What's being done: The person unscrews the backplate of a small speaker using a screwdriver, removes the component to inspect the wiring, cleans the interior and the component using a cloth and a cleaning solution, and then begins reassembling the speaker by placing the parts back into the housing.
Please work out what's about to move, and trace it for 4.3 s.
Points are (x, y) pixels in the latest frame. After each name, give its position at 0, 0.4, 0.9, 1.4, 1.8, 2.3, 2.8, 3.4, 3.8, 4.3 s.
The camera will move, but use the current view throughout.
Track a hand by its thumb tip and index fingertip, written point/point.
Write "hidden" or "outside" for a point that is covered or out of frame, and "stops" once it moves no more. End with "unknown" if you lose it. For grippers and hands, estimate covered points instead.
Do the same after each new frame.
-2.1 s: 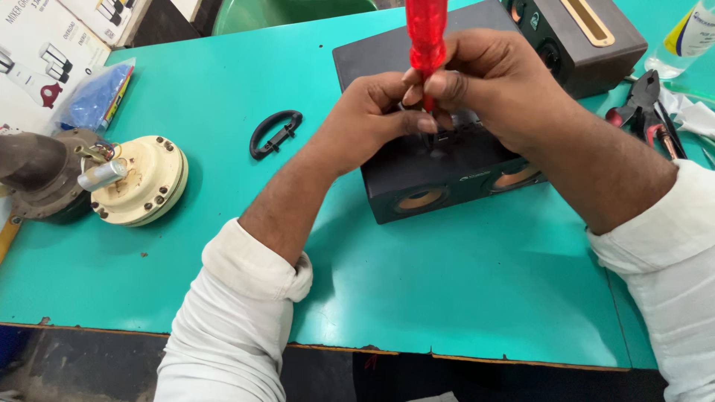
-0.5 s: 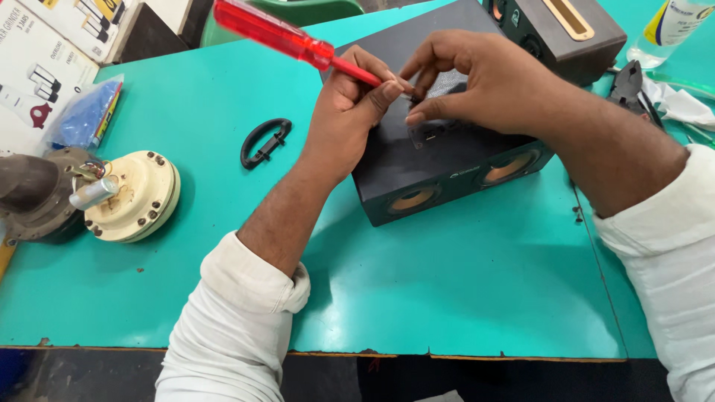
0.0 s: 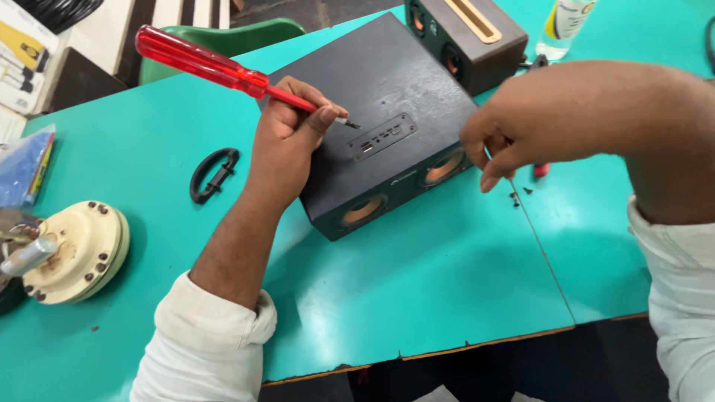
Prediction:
black USB port module: (383, 136) (383, 136) (383, 136) (383, 136) (378, 147) (368, 149) (356, 153) (370, 150) (355, 157) (354, 157)
right hand: (480, 176)/(496, 175) (506, 199)/(522, 171) (444, 123)/(449, 100) (363, 152)/(355, 135) (392, 149)/(373, 141) (380, 144)/(366, 145) (389, 155)/(368, 147) (405, 159)/(369, 131) (395, 156)/(373, 141) (401, 158)/(371, 135)

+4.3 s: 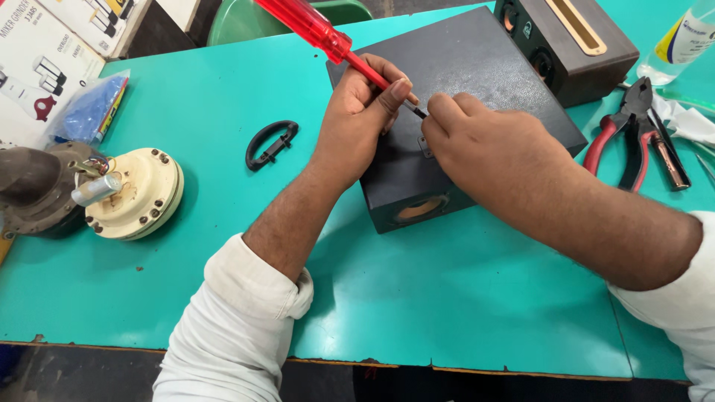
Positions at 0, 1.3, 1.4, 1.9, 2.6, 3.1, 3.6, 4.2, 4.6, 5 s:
red-handled screwdriver: (336, 46) (333, 46) (333, 45) (331, 45) (391, 33) (430, 79) (433, 93) (438, 82) stops
black USB port module: (426, 146) (456, 134) (456, 134) (454, 135) (473, 87) (495, 42) (480, 65) (433, 84) (424, 89) (410, 102)
left hand: (404, 82)/(400, 85) (399, 78)/(395, 85) (399, 78)/(395, 84) (398, 77)/(394, 83) (398, 74)/(389, 35) (410, 107)/(414, 73) (427, 120)/(415, 92) (437, 100)/(434, 45) (408, 81)/(405, 27) (420, 85)/(411, 57)
right hand: (476, 154)/(450, 126) (458, 151)/(444, 119) (460, 152)/(447, 122) (457, 160)/(443, 115) (482, 67)/(465, 60) (526, 6)/(499, 14) (503, 35)/(496, 19) (486, 55)/(475, 32) (468, 74)/(458, 61) (459, 93)/(448, 90)

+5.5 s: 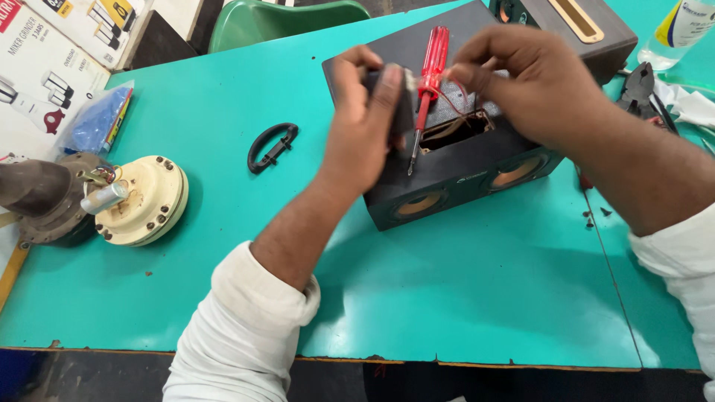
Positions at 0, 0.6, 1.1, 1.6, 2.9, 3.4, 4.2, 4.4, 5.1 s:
black USB port module: (391, 104) (406, 107) (406, 111) (407, 112) (403, 113) (406, 113) (404, 117) (405, 117) (388, 105)
left hand: (390, 70)/(380, 60) (420, 86)/(400, 71) (417, 88)/(397, 70) (416, 83)/(401, 73) (409, 81)/(393, 74) (408, 81)/(396, 76) (413, 90)/(394, 79) (409, 84)/(398, 79) (371, 68)/(381, 39)
right hand: (454, 77)/(455, 73) (443, 95)/(444, 82) (444, 99)/(441, 87) (440, 109)/(440, 92) (437, 112)/(438, 90) (444, 113)/(446, 96) (443, 115)/(441, 96) (443, 114)/(443, 99) (475, 61)/(459, 55)

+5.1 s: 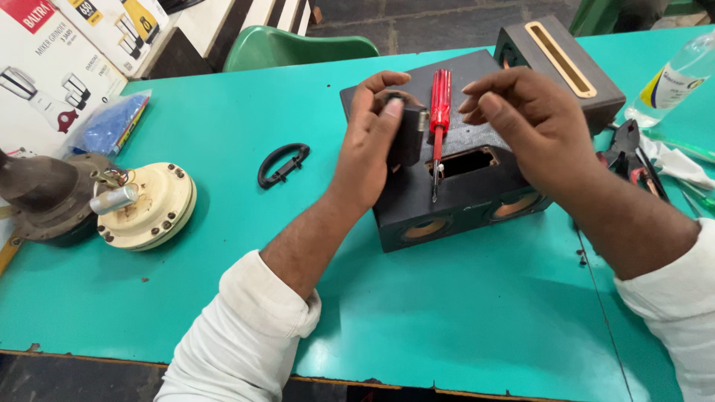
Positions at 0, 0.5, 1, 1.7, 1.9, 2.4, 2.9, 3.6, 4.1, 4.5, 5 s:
black USB port module: (407, 133) (443, 130) (459, 117) (461, 110) (465, 110) (464, 106) (452, 94) (452, 97) (454, 102) (455, 104) (453, 117)
left hand: (396, 99)/(405, 76) (458, 161)/(416, 58) (443, 139)/(445, 104) (451, 149)/(430, 72) (442, 135)/(435, 79) (438, 127)/(435, 99) (427, 115)/(424, 135) (437, 128)/(425, 92) (437, 131)/(425, 98) (436, 136)/(437, 81) (445, 142)/(448, 101)
right hand: (488, 102)/(473, 96) (461, 150)/(453, 111) (480, 134)/(481, 78) (501, 78)/(486, 109) (502, 78)/(485, 110) (506, 80)/(490, 119) (523, 75)/(494, 116) (502, 95)/(474, 101) (508, 90)/(473, 82) (501, 92)/(471, 89) (479, 123)/(472, 99)

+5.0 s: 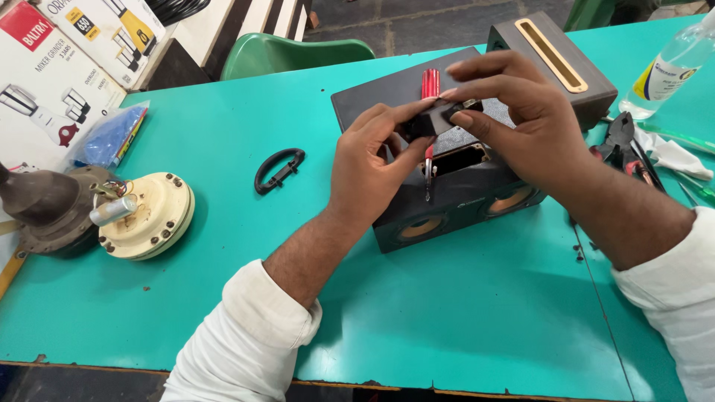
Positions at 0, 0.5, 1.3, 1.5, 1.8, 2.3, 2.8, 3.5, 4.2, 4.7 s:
black USB port module: (436, 118) (438, 121) (459, 127) (454, 123) (448, 112) (448, 119) (449, 115) (443, 117) (446, 120) (449, 125)
left hand: (430, 143)/(430, 103) (435, 144)/(432, 105) (428, 136)/(414, 126) (427, 131)/(409, 128) (415, 119)/(406, 120) (433, 146)/(430, 101) (437, 143)/(426, 101) (429, 141)/(425, 96) (432, 146)/(428, 100) (428, 144)/(434, 104)
right hand: (461, 123)/(453, 100) (461, 120)/(459, 105) (485, 88)/(450, 103) (514, 80)/(446, 101) (469, 109)/(444, 98) (463, 128)/(457, 98) (469, 117)/(443, 101) (471, 122)/(441, 93) (468, 129)/(440, 95) (480, 135)/(441, 94)

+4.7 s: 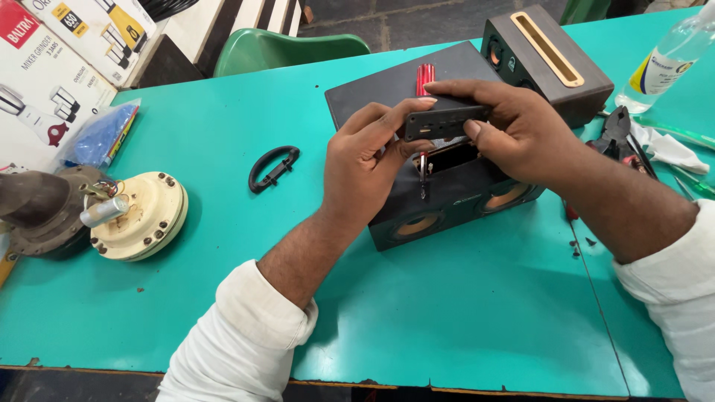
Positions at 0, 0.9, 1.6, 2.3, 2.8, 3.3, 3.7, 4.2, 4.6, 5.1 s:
black USB port module: (445, 121) (430, 110) (407, 107) (420, 118) (413, 119) (416, 124) (404, 124) stops
small brown speaker with tan slot: (547, 60) (547, 60) (547, 60) (531, 60) (534, 62) (539, 61) (530, 62) (549, 72) (547, 80) (561, 72)
left hand: (423, 141)/(428, 99) (424, 134)/(400, 65) (435, 146)/(401, 68) (434, 152)/(422, 76) (419, 151)/(417, 80) (426, 158)/(425, 91) (413, 160)/(412, 91) stops
right hand: (476, 130)/(436, 89) (450, 163)/(428, 79) (454, 130)/(445, 103) (531, 118)/(586, 55) (546, 133)/(575, 72) (534, 122)/(548, 104) (524, 140)/(536, 82) (538, 125)/(596, 84) (544, 128)/(593, 64) (573, 98)/(598, 63)

